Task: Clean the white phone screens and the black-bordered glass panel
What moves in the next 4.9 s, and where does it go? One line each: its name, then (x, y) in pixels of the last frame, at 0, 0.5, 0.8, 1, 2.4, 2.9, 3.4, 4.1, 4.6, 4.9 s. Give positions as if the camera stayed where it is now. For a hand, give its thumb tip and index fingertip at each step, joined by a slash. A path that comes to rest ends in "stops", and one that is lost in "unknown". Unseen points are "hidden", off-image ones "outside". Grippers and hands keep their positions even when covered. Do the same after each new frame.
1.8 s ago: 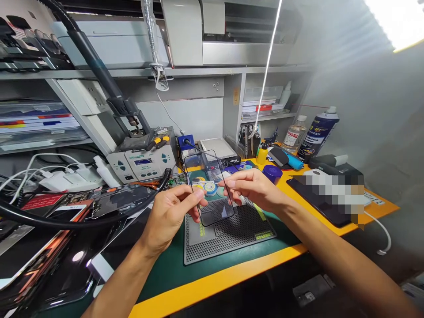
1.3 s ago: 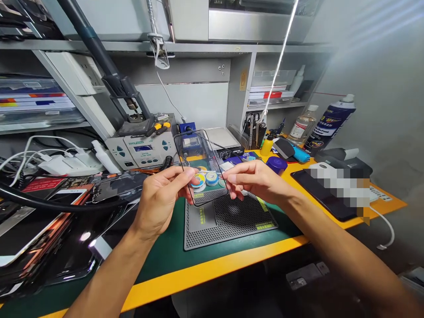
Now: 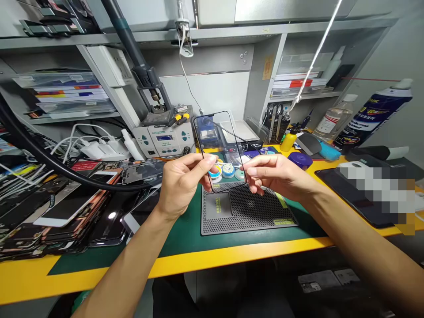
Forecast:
black-bordered glass panel: (220, 152) (231, 160) (231, 163) (232, 163) stops
left hand: (217, 160)/(219, 165) (224, 165)/(225, 175) (224, 166)/(226, 170) (222, 165)/(224, 173) (222, 165)/(226, 169) (224, 164)/(229, 170) (227, 165)/(230, 171) (226, 164)/(231, 167) stops
right hand: (249, 175)/(244, 171) (251, 163)/(245, 166) (251, 164)/(248, 173) (253, 163)/(252, 175) (251, 158)/(246, 163) (251, 158)/(253, 157) (252, 161)/(250, 162) (243, 166)/(245, 163) (245, 165)/(248, 162) (245, 165)/(248, 163)

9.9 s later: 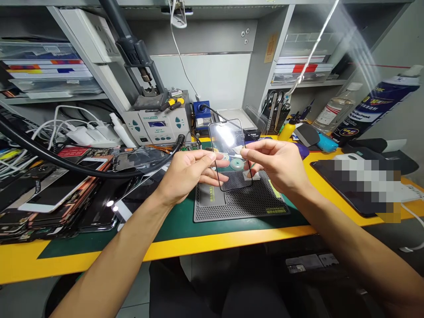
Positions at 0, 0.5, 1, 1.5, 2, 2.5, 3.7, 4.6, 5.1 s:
left hand: (220, 155)/(225, 159) (220, 153)/(225, 158) (223, 153)/(226, 157) (223, 153)/(225, 158) (221, 153)/(225, 156) (220, 153)/(225, 158) (221, 150)/(226, 156) (222, 153)/(225, 158) (211, 144)/(223, 151)
right hand: (239, 153)/(244, 153) (239, 153)/(244, 154) (239, 153)/(245, 154) (239, 153)/(245, 154) (240, 151)/(243, 153) (242, 149)/(241, 153) (242, 148)/(242, 147) (243, 151)/(246, 142) (246, 149)/(244, 148)

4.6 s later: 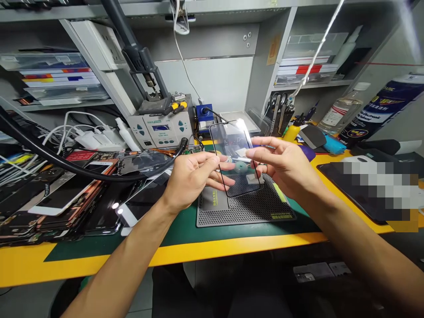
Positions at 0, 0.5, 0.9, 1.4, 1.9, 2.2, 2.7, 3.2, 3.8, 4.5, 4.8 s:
black-bordered glass panel: (235, 157) (238, 157) (239, 157) (241, 154) (240, 153) (237, 152) (234, 156) (233, 161) (234, 180) (228, 171) (228, 167)
left hand: (224, 157)/(228, 162) (213, 147)/(226, 154) (216, 153)/(221, 161) (220, 158)/(225, 166) (228, 159)/(225, 161) (221, 157)/(223, 156) (222, 158)/(223, 159) (217, 156)/(225, 169) (211, 141)/(225, 166) (206, 135)/(225, 156) (216, 148)/(225, 155)
right hand: (246, 154)/(249, 144) (250, 152)/(248, 150) (251, 150)/(248, 150) (252, 148)/(251, 147) (254, 148)/(247, 150) (253, 153)/(246, 159) (249, 159)/(243, 170) (247, 164)/(245, 177) (247, 172)/(243, 183) (242, 167)/(238, 176) (244, 158)/(238, 162)

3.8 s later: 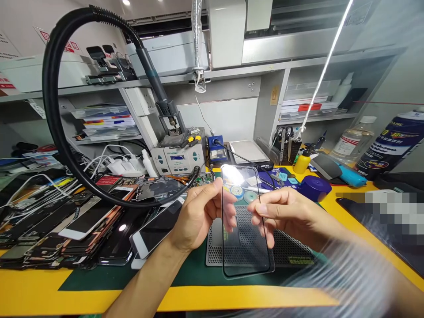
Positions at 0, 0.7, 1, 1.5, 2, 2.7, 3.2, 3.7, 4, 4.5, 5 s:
black-bordered glass panel: (244, 218) (238, 207) (238, 202) (249, 179) (249, 179) (240, 193) (240, 194) (238, 190) stops
left hand: (223, 180)/(235, 203) (218, 171)/(235, 191) (227, 183)/(236, 189) (225, 187)/(239, 188) (228, 189)/(237, 187) (225, 187)/(231, 188) stops
right hand: (256, 210)/(254, 221) (252, 204)/(248, 212) (253, 195)/(247, 197) (262, 181)/(255, 179) (261, 184)/(253, 182) (264, 199)/(248, 188) (262, 200)/(248, 186) (257, 192)/(247, 184) (256, 190)/(248, 182) stops

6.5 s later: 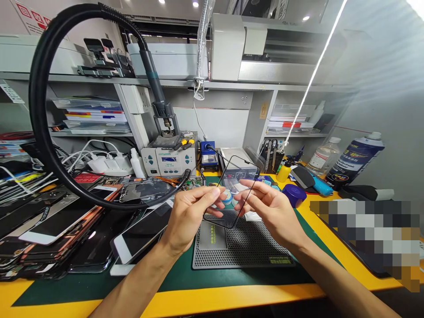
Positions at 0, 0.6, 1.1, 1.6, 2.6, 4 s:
right hand: (243, 192)/(240, 184) (244, 191)/(242, 181) (243, 193)/(243, 185) (243, 191)/(242, 184) (244, 192)/(245, 193) (244, 192)/(244, 193)

